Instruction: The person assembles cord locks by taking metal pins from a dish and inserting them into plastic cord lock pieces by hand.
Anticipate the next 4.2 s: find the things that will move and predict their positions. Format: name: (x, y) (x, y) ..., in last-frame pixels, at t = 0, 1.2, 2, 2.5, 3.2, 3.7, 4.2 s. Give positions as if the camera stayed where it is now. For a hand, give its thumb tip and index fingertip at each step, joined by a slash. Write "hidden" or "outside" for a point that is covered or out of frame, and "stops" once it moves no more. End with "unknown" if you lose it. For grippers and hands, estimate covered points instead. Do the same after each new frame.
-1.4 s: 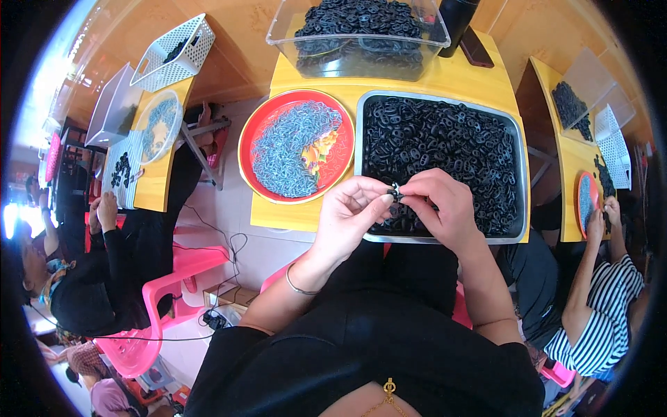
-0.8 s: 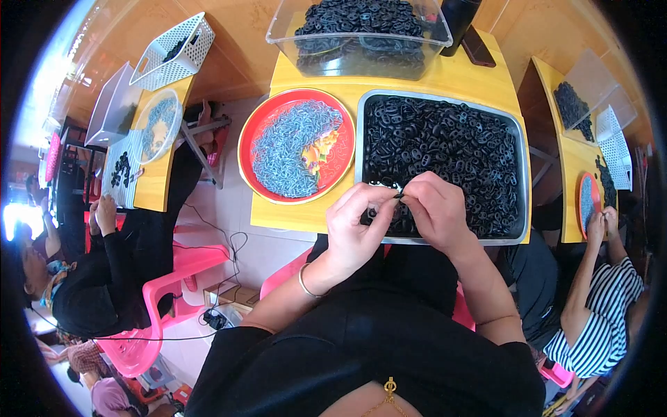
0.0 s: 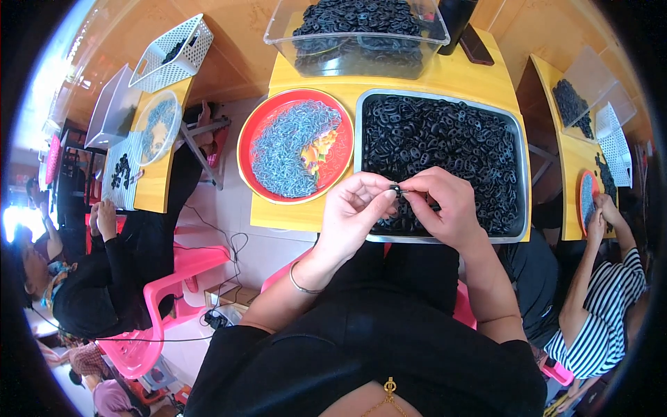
right hand: (414, 190)/(410, 183) (405, 190)/(405, 184) (401, 193)/(403, 186) (402, 190)/(403, 184) (402, 190)/(405, 184) (411, 186)/(407, 180) (404, 190)/(405, 183)

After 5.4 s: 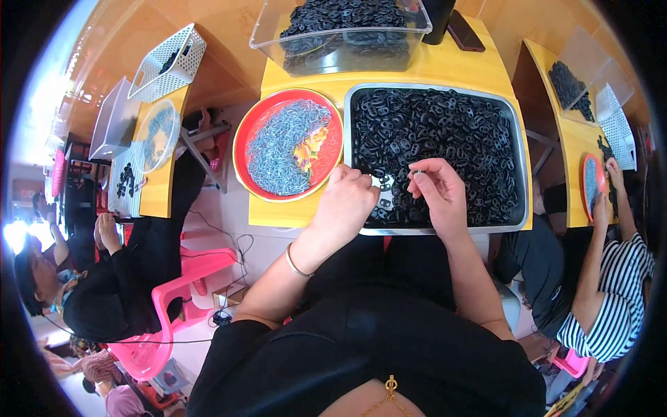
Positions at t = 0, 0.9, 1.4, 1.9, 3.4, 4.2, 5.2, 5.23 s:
black plastic cord lock piece: (414, 174) (393, 189) (392, 189) (392, 185) (387, 204) hidden hidden hidden
black plastic cord lock piece: hidden (382, 196) (374, 185) (379, 182) (382, 205) hidden hidden hidden
left hand: (370, 198)/(371, 196) (378, 198)/(383, 180) (368, 186)/(372, 170) (372, 186)/(373, 171) (377, 198)/(366, 181) (332, 41)/(330, 30) (331, 144)/(328, 140) (333, 146)/(329, 142)
right hand: (422, 172)/(416, 163) (403, 194)/(402, 180) (400, 189)/(393, 174) (398, 188)/(399, 176) (386, 211)/(384, 192) (393, 198)/(391, 177) (392, 196)/(393, 195) (392, 195)/(392, 195)

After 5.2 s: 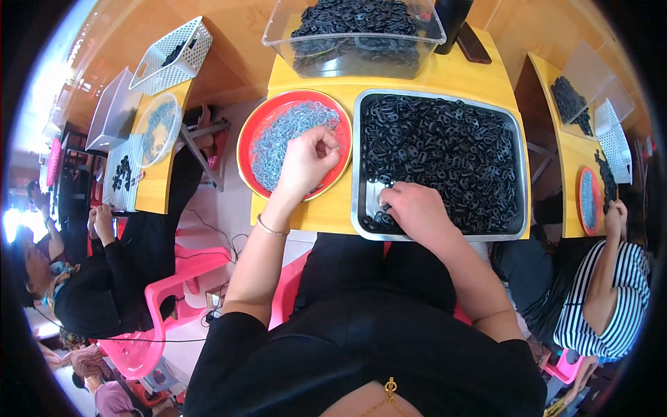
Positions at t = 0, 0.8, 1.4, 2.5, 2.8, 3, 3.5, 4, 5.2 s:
small metal pin: hidden (381, 187) (388, 187) (411, 192) (403, 193) (394, 196) (396, 193) (395, 192) hidden
black plastic cord lock piece: hidden (387, 183) (393, 186) (414, 194) (409, 194) (402, 195) (403, 191) (400, 190) (393, 207)
black plastic cord lock piece: hidden hidden hidden hidden (386, 187) (384, 178) (389, 183) (390, 187) (389, 206)
left hand: (340, 150)/(336, 146) (379, 184)/(377, 172) (384, 187)/(379, 163) (394, 202)/(401, 191) (384, 184)/(389, 169) (381, 178)/(386, 163) (382, 187)/(386, 171) (382, 189)/(383, 175) (384, 201)/(380, 183)
right hand: (396, 201)/(396, 201) (400, 188)/(395, 176) (401, 187)/(397, 176) (421, 193)/(420, 180) (413, 196)/(414, 185) (407, 198)/(407, 186) (407, 196)/(406, 182) (404, 194)/(405, 183) (394, 217)/(391, 193)

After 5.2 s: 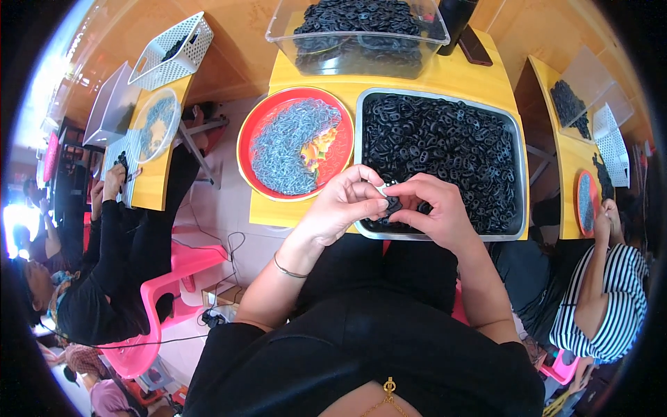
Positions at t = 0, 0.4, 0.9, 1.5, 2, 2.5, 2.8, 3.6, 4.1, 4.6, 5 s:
left hand: (386, 200)/(382, 182) (383, 208)/(378, 186) (344, 21)/(343, 12) (313, 161)/(314, 158) (314, 170)/(314, 167) (321, 164)/(320, 159) (326, 161)/(324, 155) (324, 153)/(323, 144) (320, 154)/(322, 147) (314, 148)/(316, 142) (310, 147)/(310, 139)
right hand: (396, 216)/(393, 191) (391, 218)/(390, 198) (401, 197)/(402, 172) (401, 198)/(399, 188) (399, 200)/(398, 190) (385, 210)/(382, 203) (385, 213)/(383, 206) (382, 218)/(379, 205) (383, 212)/(381, 202) (392, 204)/(384, 193) (401, 203)/(396, 194)

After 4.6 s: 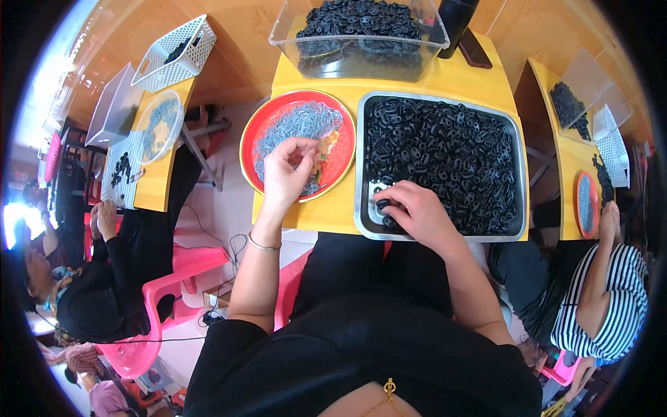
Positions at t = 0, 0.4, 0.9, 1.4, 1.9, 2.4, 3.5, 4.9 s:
small metal pin: (317, 148) (315, 148) (311, 150) (312, 152) (318, 155) (316, 159) (375, 184) (384, 188)
left hand: (316, 151)/(318, 145) (312, 150)/(312, 141) (309, 150)/(308, 143) (309, 152)/(306, 144) (310, 155)/(306, 146) (312, 159)/(307, 149) (364, 182)/(360, 161) (379, 189)/(366, 150)
right hand: (393, 206)/(385, 195) (402, 205)/(397, 196) (398, 205)/(398, 197) (399, 200)/(396, 193) (355, 169)/(354, 169) (327, 159)/(329, 154) (392, 184)/(386, 166) (397, 189)/(396, 178)

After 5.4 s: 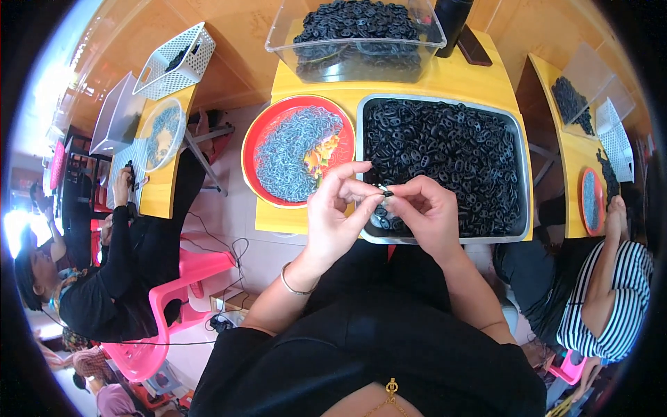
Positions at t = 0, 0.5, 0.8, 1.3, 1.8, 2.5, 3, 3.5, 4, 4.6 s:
small metal pin: (382, 194) (387, 193) (386, 193) (385, 188) (406, 189) (404, 191) (396, 195) (395, 195) (394, 195) (390, 198)
black plastic cord lock piece: (389, 193) (393, 191) (392, 192) (393, 188) (412, 188) (409, 190) (403, 195) (401, 196) (400, 195) (394, 198)
left hand: (379, 196)/(366, 159) (381, 193)/(383, 189) (384, 196)/(385, 189) (378, 192)/(381, 184) (380, 193)/(382, 190) (388, 190)/(396, 190) (379, 190)/(385, 175) (380, 192)/(383, 179) (380, 195)/(382, 182) (380, 203)/(383, 186)
right hand: (395, 198)/(395, 189) (400, 194)/(401, 184) (398, 196)/(399, 186) (400, 195)/(400, 181) (423, 185)/(416, 176) (420, 191)/(416, 177) (406, 198)/(405, 186) (404, 200)/(404, 188) (403, 199)/(404, 188) (399, 202)/(401, 191)

